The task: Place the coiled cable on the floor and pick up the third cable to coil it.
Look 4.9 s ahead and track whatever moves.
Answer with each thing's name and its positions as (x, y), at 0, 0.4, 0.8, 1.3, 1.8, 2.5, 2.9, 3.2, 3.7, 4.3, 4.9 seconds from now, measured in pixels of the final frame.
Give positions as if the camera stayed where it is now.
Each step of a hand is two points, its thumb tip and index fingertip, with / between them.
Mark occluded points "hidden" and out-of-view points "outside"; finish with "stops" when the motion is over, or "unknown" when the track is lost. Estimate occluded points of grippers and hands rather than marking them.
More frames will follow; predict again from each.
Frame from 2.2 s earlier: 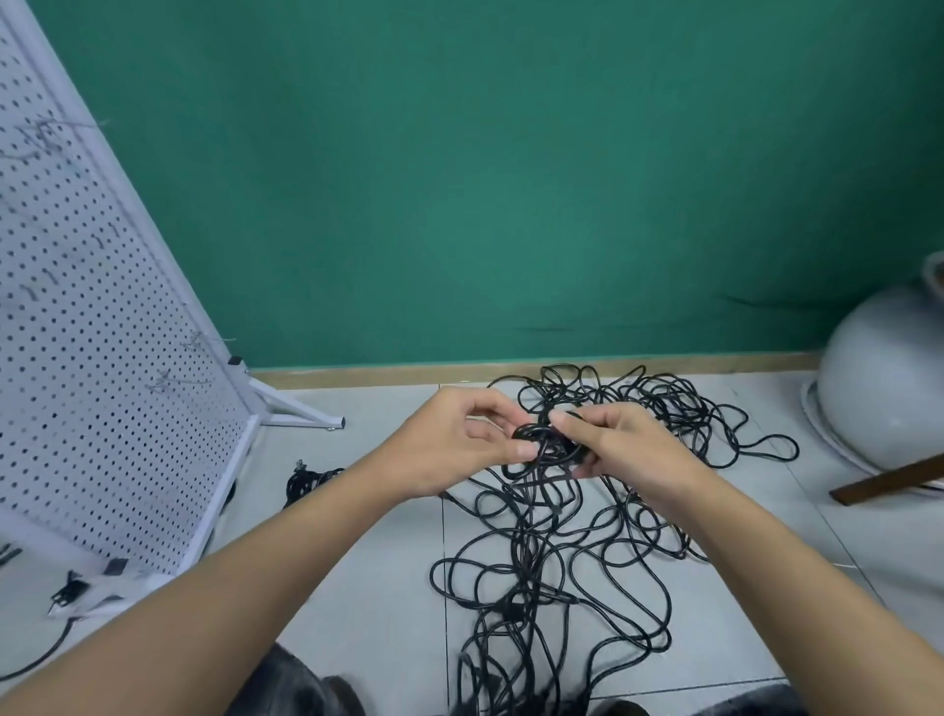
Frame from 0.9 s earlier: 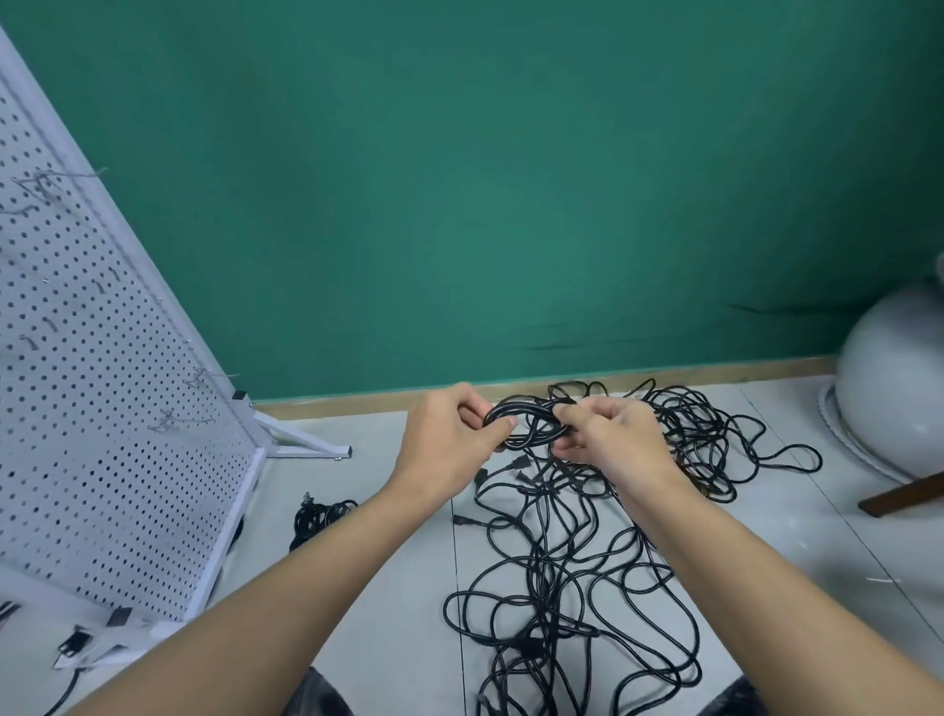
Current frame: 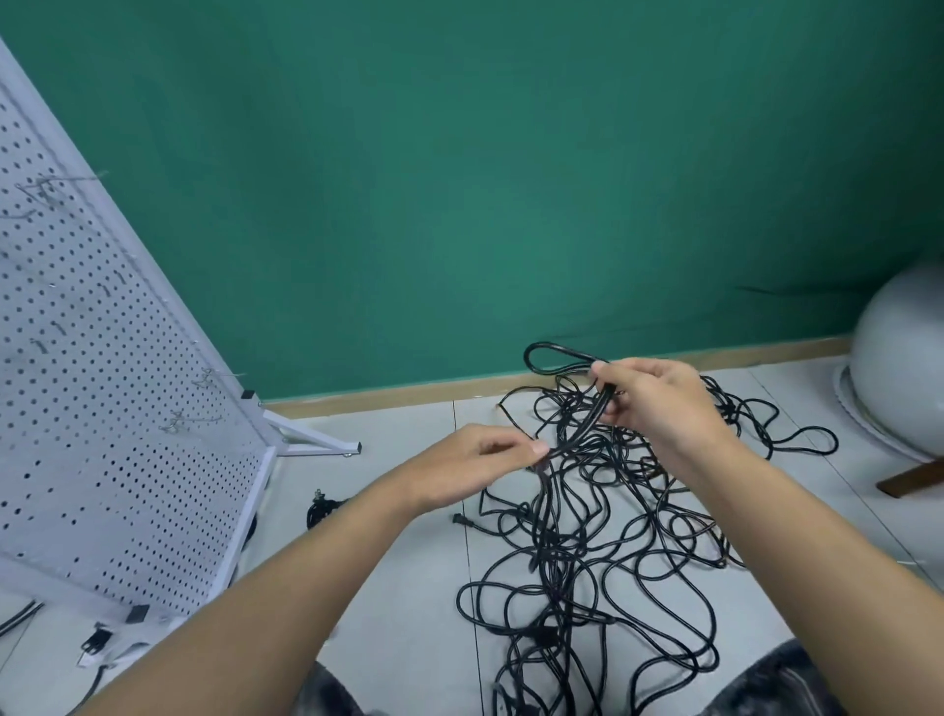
black power cable: (587, 413) (513, 388) (482, 375) (518, 370) (489, 384) (518, 410) (496, 409) (480, 411) (486, 418) stops
left hand: (546, 445)/(553, 464) (505, 371)/(504, 386) (442, 337)/(448, 350) (535, 467)/(541, 451) (466, 362)/(475, 364) (523, 439)/(524, 451) (497, 398)/(511, 402) (470, 390)/(483, 388) (482, 398)/(479, 404) (471, 399)/(477, 405) (462, 399)/(468, 400)
right hand: (595, 367)/(592, 380) (571, 364)/(549, 399) (503, 463)/(498, 460) (516, 377)/(505, 377) (525, 470)/(507, 439) (519, 376)/(514, 383) (527, 496)/(519, 459) (530, 443)/(528, 445) (537, 436)/(531, 446) (532, 417)/(526, 437) (528, 457)/(519, 461)

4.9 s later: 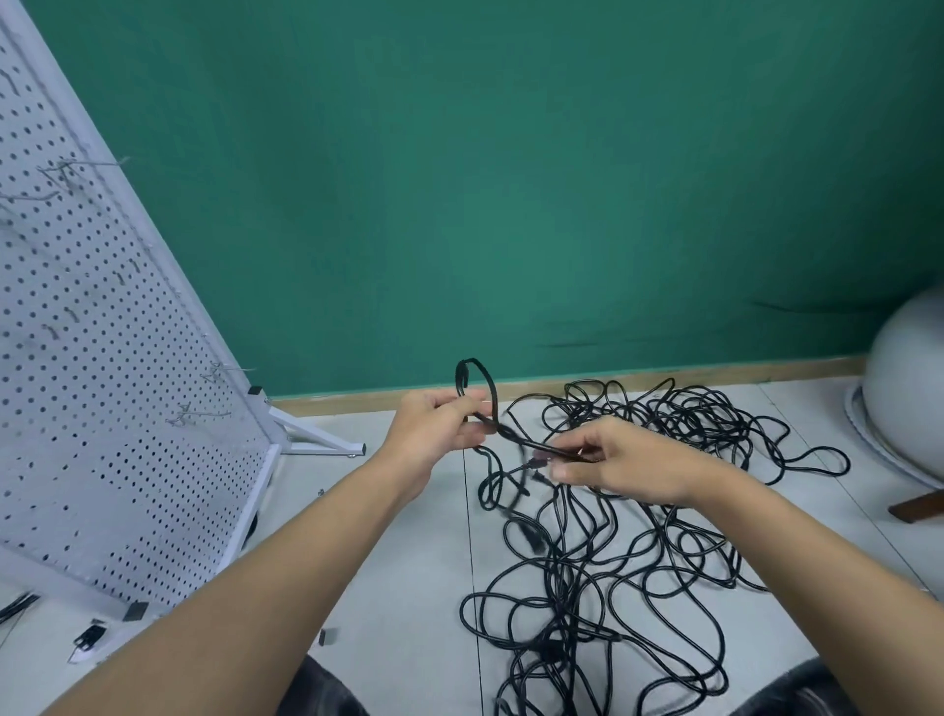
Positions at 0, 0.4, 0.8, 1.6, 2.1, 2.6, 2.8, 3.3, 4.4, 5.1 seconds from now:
black power cable: (506, 431) (546, 389) (511, 385) (512, 399) (536, 406) (534, 421) (538, 419) (582, 421) (542, 444) (548, 414)
left hand: (481, 405)/(487, 405) (472, 425)/(467, 387) (512, 384)/(521, 391) (486, 359)/(493, 347) (507, 396)/(530, 338) (513, 407)/(511, 379) (522, 403)/(523, 373) (539, 491)/(537, 492) (543, 418)/(516, 382) (507, 401)/(503, 398)
right hand: (549, 468)/(539, 471) (584, 383)/(555, 385) (588, 371)/(563, 377) (507, 416)/(507, 405) (528, 416)/(534, 446) (524, 431)/(516, 446) (526, 424)/(515, 450) (565, 369)/(561, 391) (528, 433)/(525, 465) (545, 403)/(529, 416)

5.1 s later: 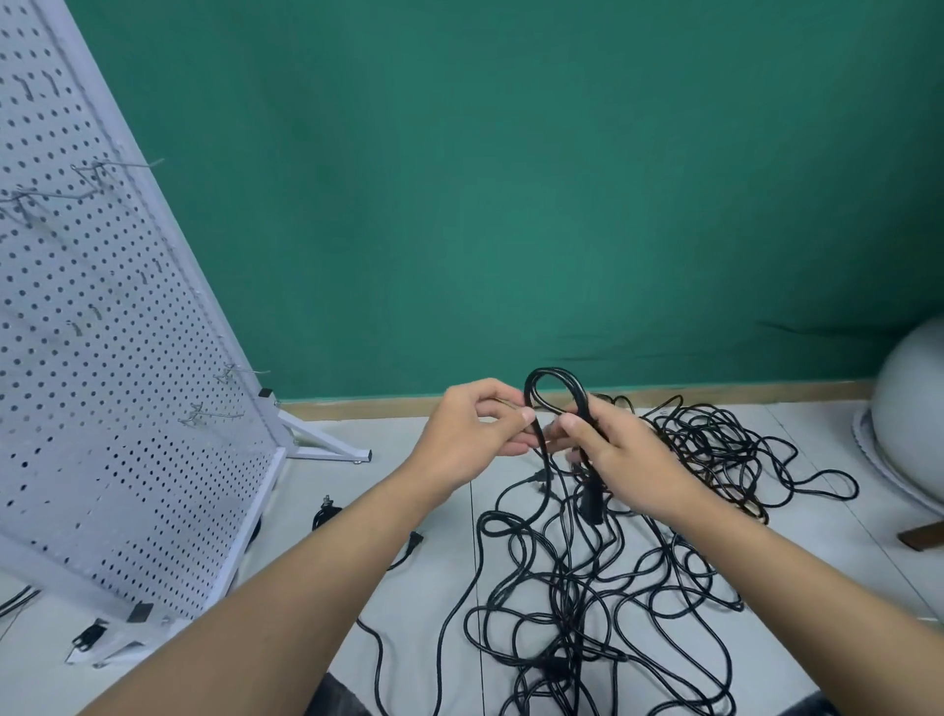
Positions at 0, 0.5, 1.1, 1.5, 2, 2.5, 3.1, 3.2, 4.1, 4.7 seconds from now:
black power cable: (568, 428) (568, 421) (633, 413) (598, 439) (585, 472) (578, 448) (560, 460) (560, 460) (591, 445) (610, 432)
left hand: (527, 413)/(522, 410) (526, 411)/(527, 413) (559, 483)/(546, 494) (569, 448)/(565, 449) (568, 450)/(537, 416) (515, 405)/(507, 415) (523, 403)/(520, 412) (527, 406)/(523, 412) (512, 436)/(539, 425) (554, 487)/(544, 494)
right hand: (564, 417)/(549, 429) (557, 411)/(547, 434) (626, 377)/(616, 401) (577, 419)/(567, 446) (557, 450)/(548, 481) (562, 438)/(559, 464) (540, 459)/(554, 477) (543, 462)/(555, 481) (564, 433)/(558, 448) (586, 416)/(579, 432)

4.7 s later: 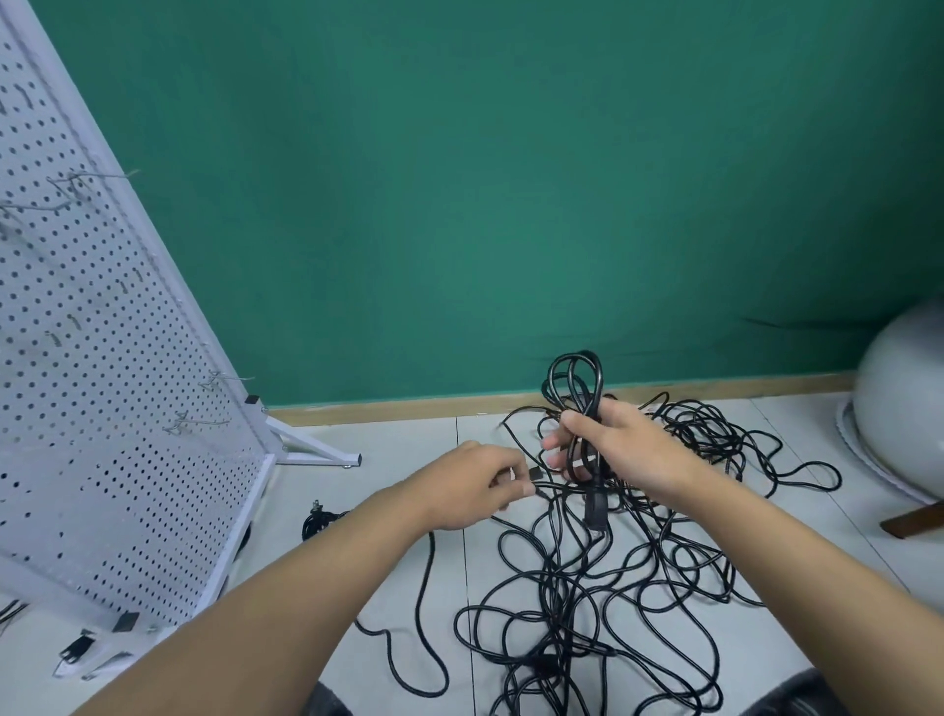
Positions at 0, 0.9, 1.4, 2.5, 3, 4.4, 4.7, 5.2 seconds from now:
black power cable: (586, 428) (562, 479) (568, 474) (563, 448) (551, 435) (564, 428) (585, 409) (594, 415)
left hand: (533, 484)/(523, 492) (532, 466)/(522, 428) (535, 482)/(552, 403) (477, 404)/(466, 420) (482, 403)/(491, 398) (498, 397)/(503, 392) (542, 511)/(550, 510) (544, 464)/(542, 469)
right hand: (563, 413)/(556, 429) (533, 482)/(570, 504) (536, 478)/(575, 502) (541, 441)/(565, 469) (530, 436)/(539, 452) (538, 418)/(546, 446) (563, 382)/(562, 404) (572, 396)/(572, 414)

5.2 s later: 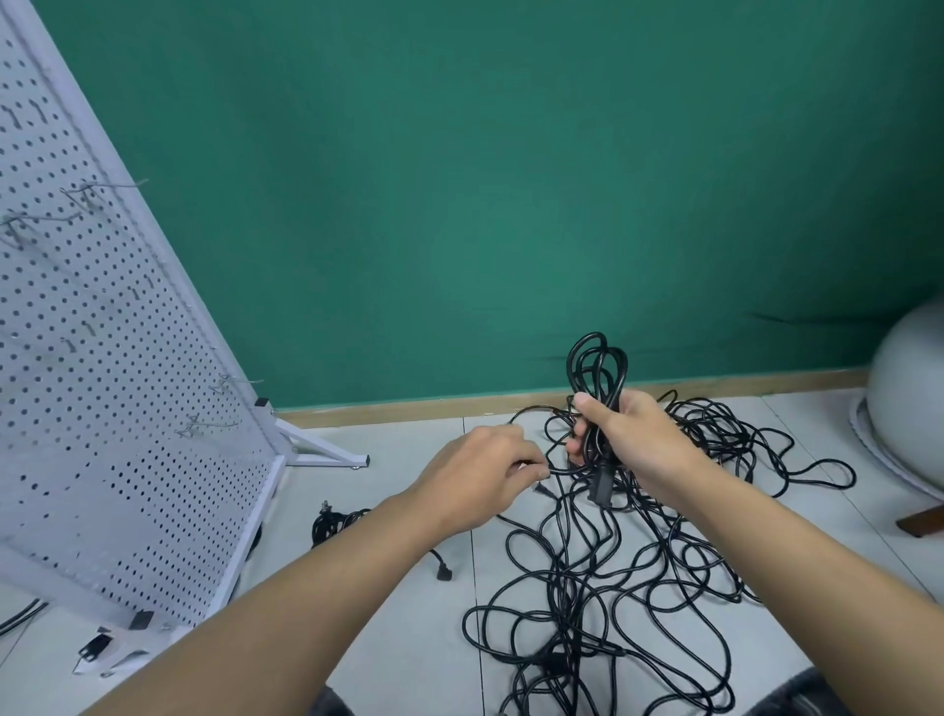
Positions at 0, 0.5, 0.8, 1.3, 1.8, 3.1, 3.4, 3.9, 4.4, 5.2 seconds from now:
black power cable: (597, 413) (596, 421) (595, 416) (576, 443) (559, 465) (547, 490) (545, 488) (547, 475) (563, 426) (542, 438)
left hand: (547, 462)/(545, 468) (514, 440)/(516, 454) (537, 457)/(533, 471) (543, 458)/(541, 423) (523, 451)/(523, 416) (541, 475)/(542, 451) (539, 464)/(525, 460) (524, 424)/(508, 441) (498, 407)/(503, 415) (508, 403)/(496, 412)
right hand: (575, 395)/(576, 412) (573, 399)/(566, 416) (572, 392)/(573, 418) (551, 433)/(554, 452) (530, 468)/(533, 479) (518, 502)/(546, 527) (519, 495)/(543, 509) (518, 467)/(538, 498) (541, 414)/(544, 442) (516, 432)/(520, 455)

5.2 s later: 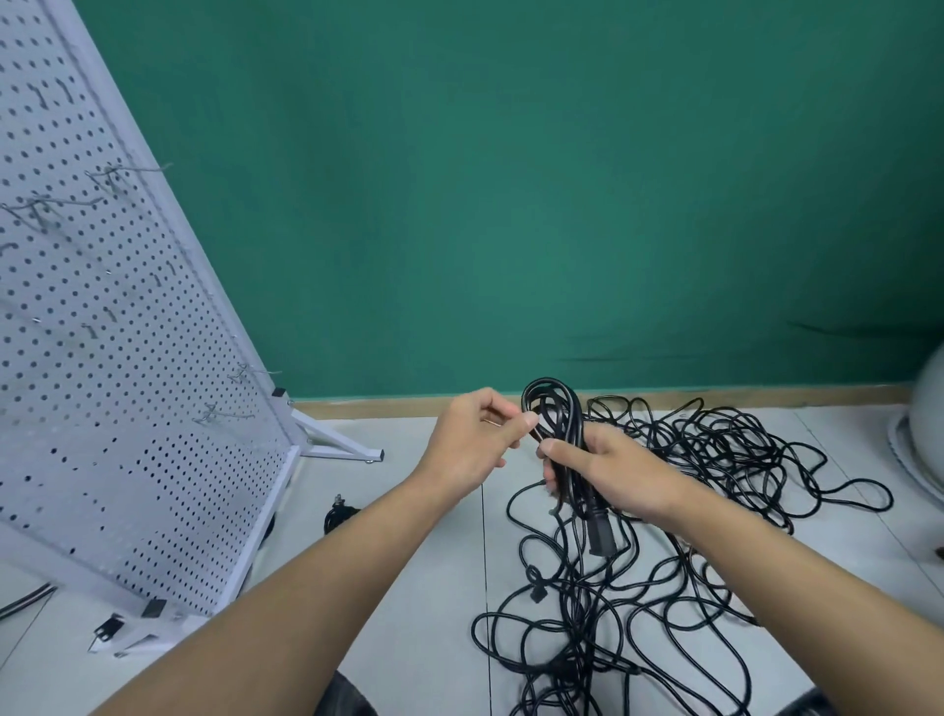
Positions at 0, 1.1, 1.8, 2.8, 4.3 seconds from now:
black power cable: (569, 450) (580, 464) (575, 489) (548, 502) (544, 487)
left hand: (534, 411)/(521, 420) (555, 467)/(539, 442) (548, 456)/(536, 449) (519, 458)/(529, 470) (563, 479)/(532, 435)
right hand: (542, 443)/(544, 467) (554, 455)/(560, 478) (539, 484)/(550, 498) (526, 517)/(554, 535) (555, 520)/(554, 481)

